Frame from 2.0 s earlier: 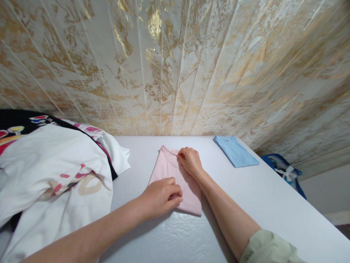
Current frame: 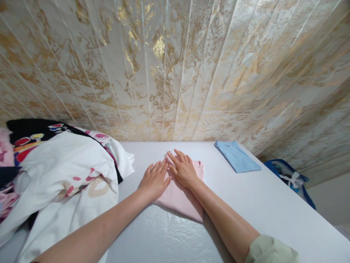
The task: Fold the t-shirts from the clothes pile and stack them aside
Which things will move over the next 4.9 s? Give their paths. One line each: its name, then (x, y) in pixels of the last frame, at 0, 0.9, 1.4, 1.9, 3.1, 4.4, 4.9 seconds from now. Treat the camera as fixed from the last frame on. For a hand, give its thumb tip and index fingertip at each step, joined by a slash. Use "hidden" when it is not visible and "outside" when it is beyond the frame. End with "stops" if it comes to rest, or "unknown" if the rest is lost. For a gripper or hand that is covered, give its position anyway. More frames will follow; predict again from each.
left hand: (169, 177)/(169, 164) (169, 176)/(167, 163) (166, 171)/(163, 160) (169, 176)/(169, 165) (171, 181)/(166, 165) (180, 214)/(180, 189) (176, 230)/(179, 204)
right hand: (170, 166)/(169, 154) (194, 170)/(196, 159) (211, 164)/(207, 158) (188, 172)/(185, 162) (182, 168)/(180, 161) (183, 195)/(187, 176) (199, 201)/(194, 188)

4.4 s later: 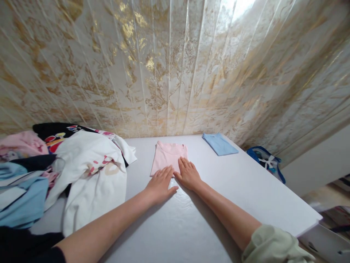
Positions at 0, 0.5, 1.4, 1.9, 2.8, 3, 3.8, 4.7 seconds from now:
folded pink t-shirt: (170, 159) (170, 159) (170, 159) (166, 175) (163, 176) (164, 178) stops
left hand: (173, 183)/(173, 168) (170, 193)/(172, 177) (171, 190)/(174, 184) (172, 192)/(175, 184) (176, 206)/(179, 186) (176, 206)/(178, 186) (177, 206)/(178, 187) (166, 183)/(165, 170)
right hand: (175, 172)/(178, 160) (187, 175)/(184, 167) (169, 160)/(164, 160) (158, 163)/(159, 162) (153, 157)/(152, 157) (150, 159)/(149, 160) (160, 163)/(159, 161) (176, 159)/(173, 153)

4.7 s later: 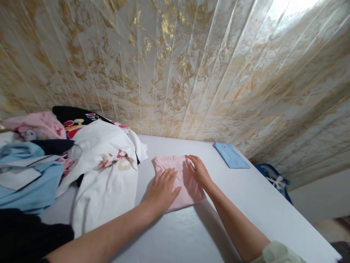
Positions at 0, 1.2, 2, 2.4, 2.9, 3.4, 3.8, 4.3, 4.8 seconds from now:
folded pink t-shirt: (178, 182) (178, 183) (178, 180) (193, 175) (245, 149) (236, 149) (232, 151) (229, 153) (232, 155)
left hand: (180, 188)/(179, 174) (160, 174)/(159, 161) (175, 167)/(171, 161) (176, 168)/(173, 165) (173, 170)/(171, 167) (171, 170)/(169, 168) (172, 170)/(170, 169) (172, 171)/(170, 170) (173, 172)/(172, 171)
right hand: (190, 164)/(187, 157) (193, 175)/(196, 177) (177, 175)/(181, 177) (197, 171)/(196, 171) (247, 148)/(246, 149) (237, 148)/(237, 149) (238, 148)/(235, 148) (243, 154)/(241, 154) (227, 149)/(231, 147)

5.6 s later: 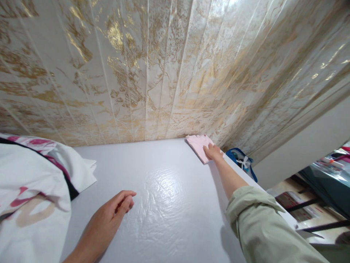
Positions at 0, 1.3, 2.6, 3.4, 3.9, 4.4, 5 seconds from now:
white t-shirt with pink print: (30, 199) (30, 199) (45, 222) (140, 171) (145, 135) (130, 147) (142, 216)
left hand: (130, 199)/(133, 197) (126, 206)/(130, 213) (65, 142)/(58, 147) (147, 177)/(144, 159) unknown
right hand: (204, 145)/(209, 143) (139, 202)/(135, 189) (156, 191)/(147, 178) (183, 170)/(178, 156) (273, 36)/(229, 49) unknown

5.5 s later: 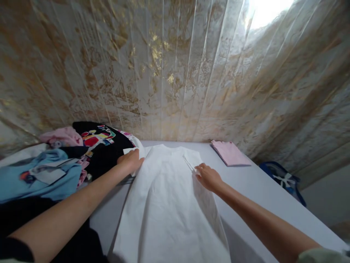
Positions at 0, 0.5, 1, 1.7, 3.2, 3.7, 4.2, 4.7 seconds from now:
white t-shirt with pink print: (171, 199) (173, 198) (175, 195) (175, 195) (175, 195) (175, 195) (175, 195) (179, 192)
left hand: (143, 158)/(139, 157) (135, 167)/(135, 167) (167, 160)/(168, 158) (166, 153)/(164, 148) (152, 181)/(152, 169) (171, 204)/(174, 188) (162, 189)/(161, 189) (172, 165)/(170, 158)
right hand: (198, 174)/(196, 169) (214, 164)/(212, 165) (179, 164)/(176, 157) (193, 156)/(195, 150) (205, 186)/(205, 175) (188, 201)/(186, 184) (219, 179)/(215, 173) (216, 158)/(218, 159)

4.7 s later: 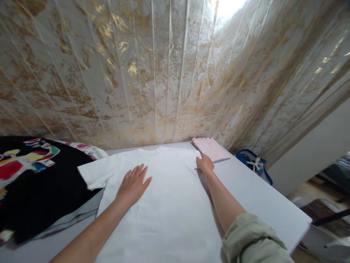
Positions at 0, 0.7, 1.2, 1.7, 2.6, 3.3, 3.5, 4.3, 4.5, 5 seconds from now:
white t-shirt with pink print: (163, 203) (165, 198) (163, 196) (159, 194) (151, 202) (151, 202) (151, 202) (150, 206) stops
left hand: (149, 177)/(147, 167) (148, 178)/(147, 169) (147, 178)/(147, 169) (147, 178)/(147, 169) (148, 178)/(148, 168) (146, 178)/(148, 170) (118, 168)/(121, 162) (107, 150)/(106, 151) (123, 149)/(123, 151) (137, 167)/(131, 160)
right hand: (199, 157)/(201, 157) (198, 153)/(199, 151) (198, 154)/(195, 148) (192, 147)/(188, 144) (173, 164)/(176, 156) (170, 160)/(174, 153) stops

